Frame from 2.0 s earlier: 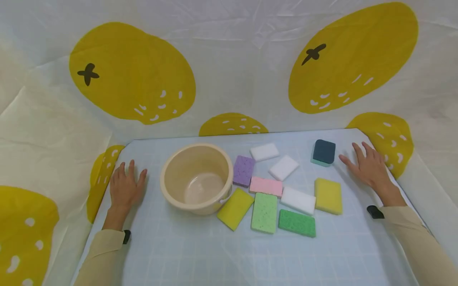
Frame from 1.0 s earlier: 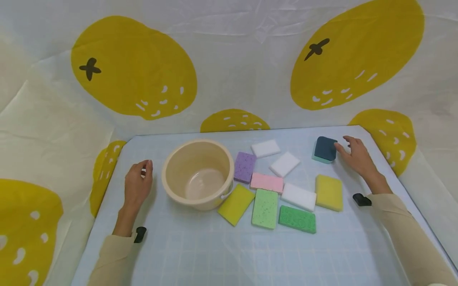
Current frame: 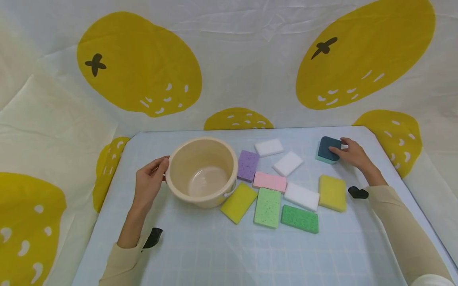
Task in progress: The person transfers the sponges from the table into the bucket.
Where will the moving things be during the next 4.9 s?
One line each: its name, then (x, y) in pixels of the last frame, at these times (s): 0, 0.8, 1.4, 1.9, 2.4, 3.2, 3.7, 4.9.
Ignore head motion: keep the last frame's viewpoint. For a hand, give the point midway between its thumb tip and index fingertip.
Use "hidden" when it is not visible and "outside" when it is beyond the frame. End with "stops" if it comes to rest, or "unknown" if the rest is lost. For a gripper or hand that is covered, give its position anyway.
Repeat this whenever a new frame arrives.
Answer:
dark teal scouring sponge: (328, 149) (325, 149) (320, 145) (313, 142) (304, 140) (280, 138) (261, 139) (212, 159)
right hand: (339, 143) (336, 141) (330, 136) (322, 132) (312, 130) (287, 126) (266, 126) (212, 144)

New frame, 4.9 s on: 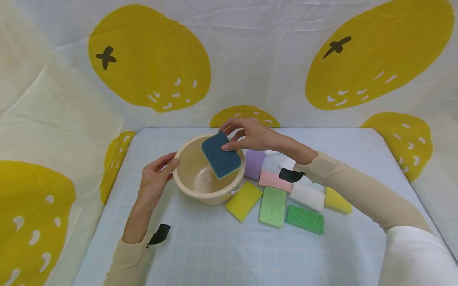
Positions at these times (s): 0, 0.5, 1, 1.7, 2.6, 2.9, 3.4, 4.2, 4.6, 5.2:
dark teal scouring sponge: (221, 156) (210, 168) (206, 175) (210, 182) stops
right hand: (221, 141) (207, 156) (202, 164) (203, 175) (204, 168) (208, 162) (220, 151) (255, 140) (271, 139) (290, 143)

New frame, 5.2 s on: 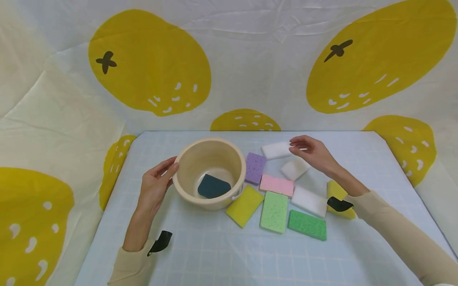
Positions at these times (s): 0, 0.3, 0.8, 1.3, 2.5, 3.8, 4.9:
white sponge: (295, 168) (295, 168) (295, 168) (294, 166) (296, 159) (271, 139) (233, 144)
right hand: (292, 146) (299, 151) (308, 159) (307, 167) (309, 150) (283, 127) (241, 131)

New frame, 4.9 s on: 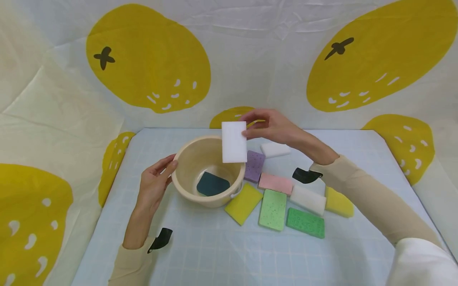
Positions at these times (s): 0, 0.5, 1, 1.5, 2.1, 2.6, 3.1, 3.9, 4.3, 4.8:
white sponge: (234, 142) (217, 154) (208, 166) (204, 175) (203, 181) (205, 184) stops
right hand: (241, 129) (221, 140) (209, 152) (202, 161) (199, 171) (201, 171) (201, 164) (216, 154) (230, 149) (250, 148)

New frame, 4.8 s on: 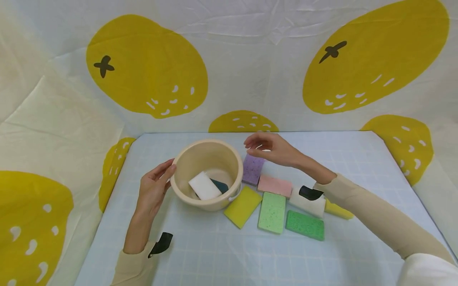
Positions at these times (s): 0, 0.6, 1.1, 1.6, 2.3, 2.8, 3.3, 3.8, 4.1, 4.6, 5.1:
pink sponge: (275, 186) (275, 186) (275, 186) (275, 186) (272, 187) (273, 187) (274, 180) (273, 173) (271, 168) (267, 160) (255, 153)
right hand: (247, 150) (266, 159) (275, 168) (276, 180) (275, 187) (276, 183) (281, 177) (281, 170) (280, 165) (277, 156) (263, 148)

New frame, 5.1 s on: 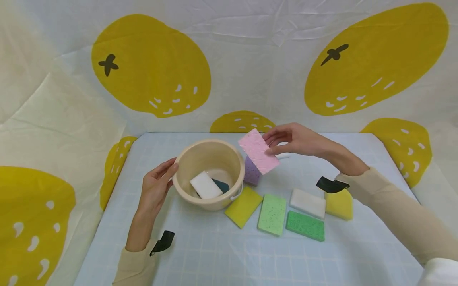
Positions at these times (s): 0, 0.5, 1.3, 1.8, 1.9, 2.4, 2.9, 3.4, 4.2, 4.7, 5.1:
pink sponge: (259, 152) (238, 154) (220, 160) (214, 164) (214, 165) (216, 170) (217, 173) (219, 175) stops
right hand: (266, 148) (244, 150) (224, 156) (216, 160) (215, 161) (215, 166) (218, 169) (217, 168) (222, 154) (237, 146) (249, 145)

